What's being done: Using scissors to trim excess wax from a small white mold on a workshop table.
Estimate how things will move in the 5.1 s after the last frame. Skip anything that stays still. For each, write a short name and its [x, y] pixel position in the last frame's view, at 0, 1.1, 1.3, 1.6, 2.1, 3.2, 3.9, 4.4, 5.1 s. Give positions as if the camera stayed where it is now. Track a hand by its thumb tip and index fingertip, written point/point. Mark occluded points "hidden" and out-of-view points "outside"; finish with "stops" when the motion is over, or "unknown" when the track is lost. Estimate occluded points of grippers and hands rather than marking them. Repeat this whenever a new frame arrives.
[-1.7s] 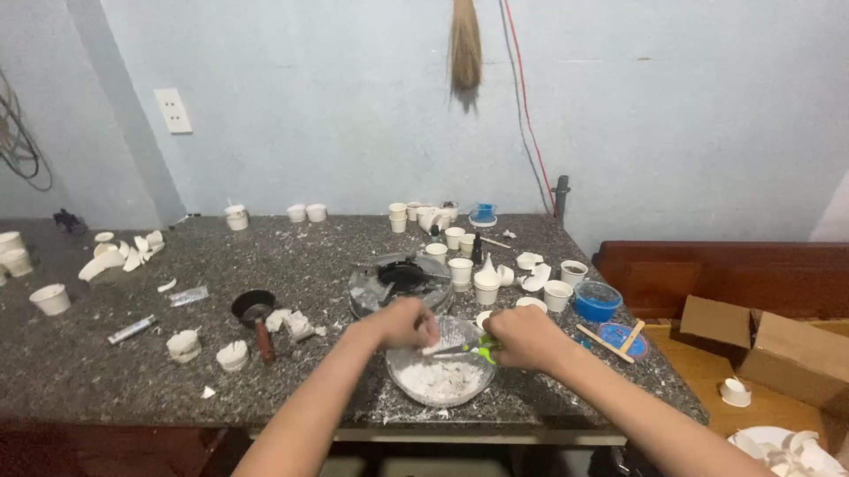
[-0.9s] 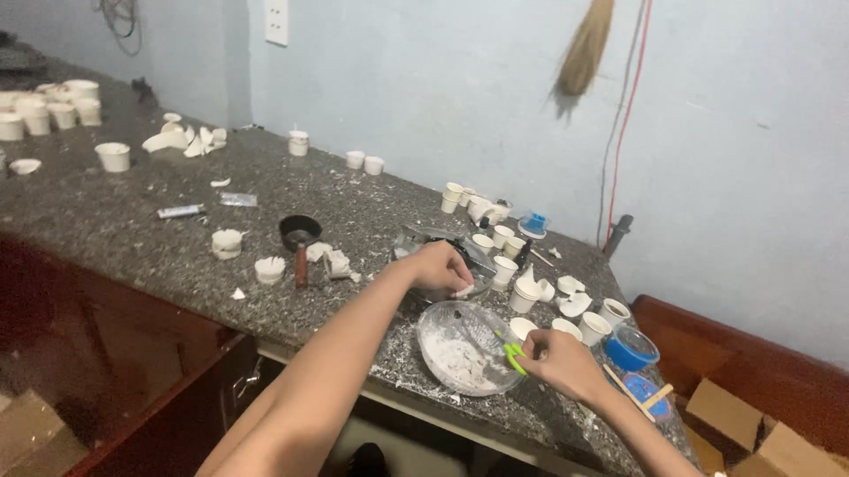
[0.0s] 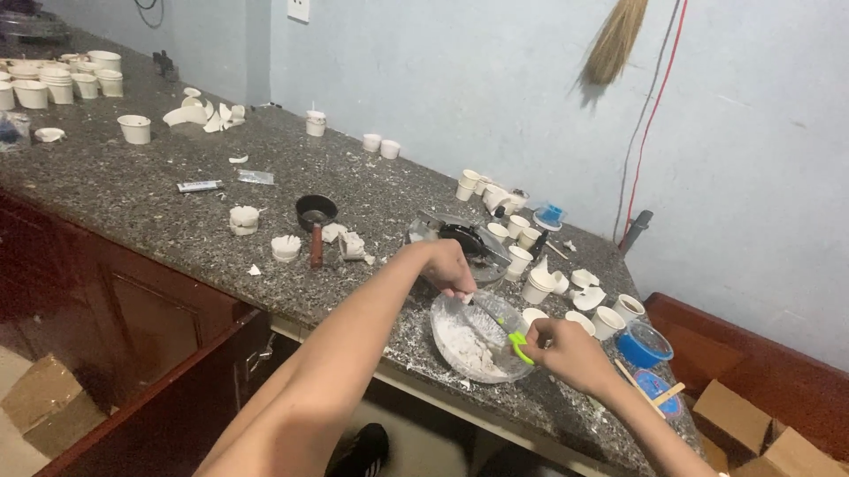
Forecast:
green-handled scissors: [508, 334] [510, 338] [512, 344] [511, 336] [513, 333] [510, 342] [506, 339] [511, 351] [505, 339]
right hand: [518, 348]/[534, 357] [526, 352]/[536, 360] [527, 362]/[540, 368] [523, 354]/[540, 359] [525, 351]/[539, 357] [524, 361]/[538, 367] [514, 357]/[535, 367] [525, 370]/[539, 374] [515, 358]/[534, 362]

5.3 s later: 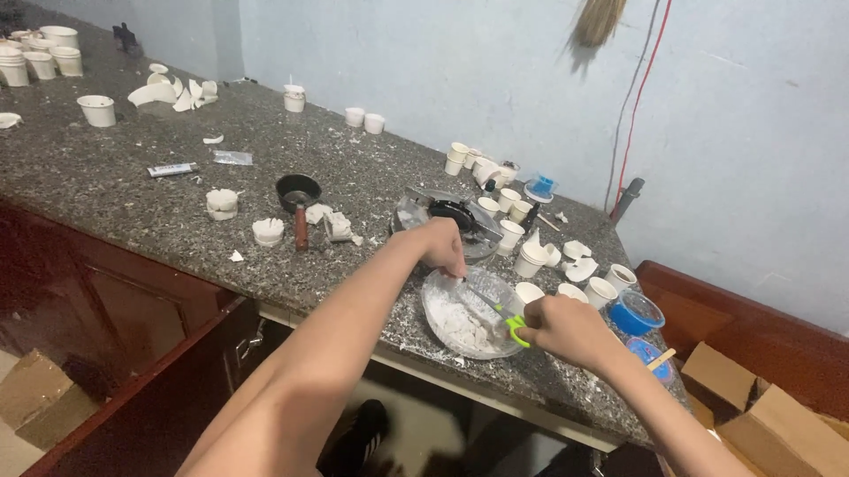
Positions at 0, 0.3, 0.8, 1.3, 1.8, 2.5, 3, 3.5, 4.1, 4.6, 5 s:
green-handled scissors: [504, 318] [500, 317] [505, 318] [519, 329] [516, 329] [501, 320] [501, 323] [501, 315] stops
small white wax mold: [458, 280] [459, 278] [456, 278] hidden hidden [466, 283] [463, 282] [480, 287] [466, 285] stops
left hand: [465, 272]/[464, 271] [460, 270]/[458, 270] [461, 273]/[459, 272] [449, 305]/[442, 298] [458, 304]/[450, 303] [467, 287]/[465, 294] [463, 287]/[462, 288] [477, 285]/[480, 284] [463, 282]/[465, 284] [468, 284]/[469, 284] [471, 284]/[471, 279]
right hand: [517, 336]/[533, 340] [511, 336]/[532, 337] [518, 338]/[533, 341] [530, 348]/[552, 345] [527, 348]/[548, 343] [515, 338]/[530, 341] [510, 345]/[537, 341] [516, 334]/[532, 333] [511, 336]/[537, 333] [518, 331]/[532, 334] [513, 337]/[533, 339]

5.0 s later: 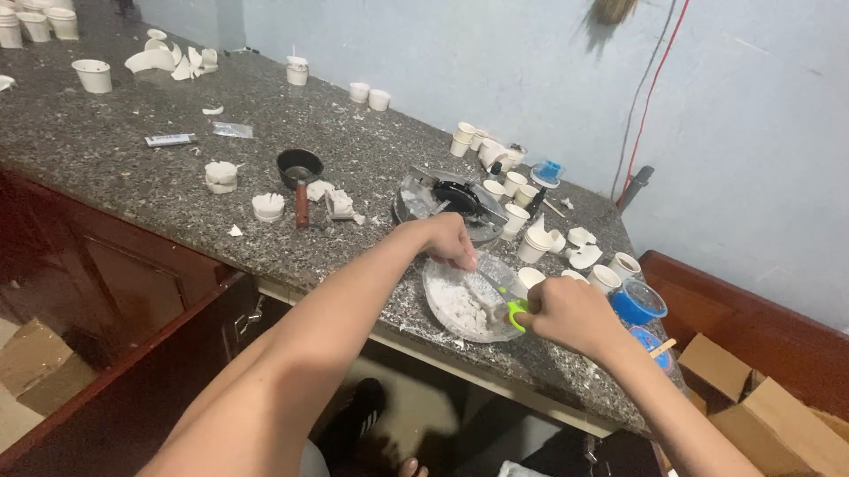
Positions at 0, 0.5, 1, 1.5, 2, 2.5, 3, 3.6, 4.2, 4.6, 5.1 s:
small white wax mold: [474, 266] [475, 263] [467, 263] [471, 269] [472, 262] [471, 261] [470, 261] [474, 258] [468, 249] [476, 257] [470, 261]
left hand: [474, 266]/[475, 261] [477, 260]/[477, 260] [468, 259]/[469, 259] [475, 263]/[473, 263] [474, 259]/[468, 260] [474, 259]/[471, 258] [469, 257]/[466, 258] [473, 252]/[471, 250] [474, 246]/[466, 246] [476, 255]/[471, 254] [475, 256]/[469, 250]

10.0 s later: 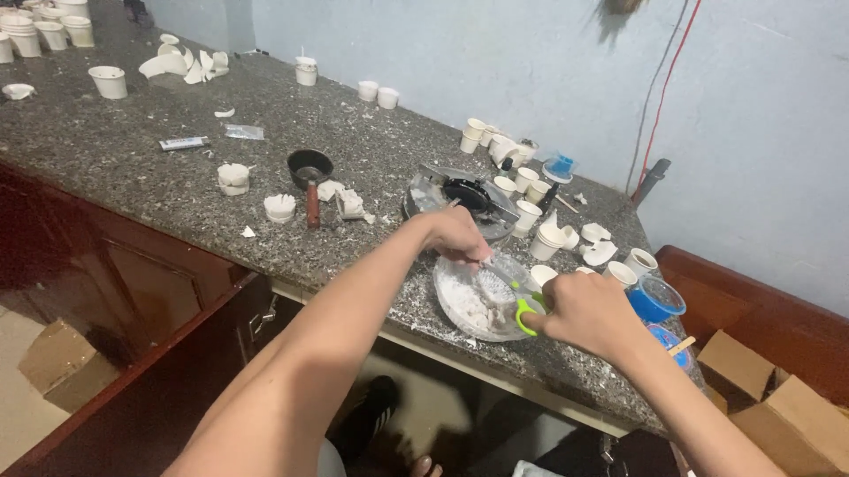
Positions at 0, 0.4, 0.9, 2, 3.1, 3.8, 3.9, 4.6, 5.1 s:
small white wax mold: [487, 261] [485, 256] [475, 258] [487, 262] [484, 260] [485, 262] [484, 262] [467, 264] [484, 273]
left hand: [478, 257]/[483, 257] [482, 258]/[485, 253] [472, 256]/[478, 253] [483, 262]/[487, 262] [483, 260]/[486, 254] [481, 261]/[484, 262] [478, 261]/[482, 261] [463, 261]/[469, 259] [488, 270]/[487, 266]

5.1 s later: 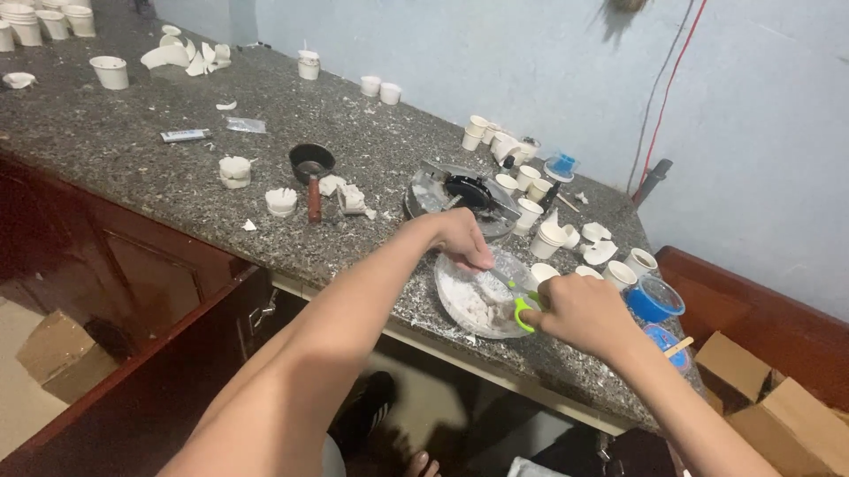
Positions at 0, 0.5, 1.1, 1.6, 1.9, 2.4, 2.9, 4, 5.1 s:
small white wax mold: [486, 269] [471, 257] [485, 263] [484, 257] [476, 257] [487, 261] [490, 265] [479, 265] [486, 261]
left hand: [490, 267]/[489, 263] [472, 254]/[474, 251] [487, 261]/[489, 254] [484, 260]/[487, 251] [479, 258]/[481, 249] [490, 261]/[482, 259] [486, 266]/[489, 257] [478, 265]/[481, 258] [489, 258]/[490, 249]

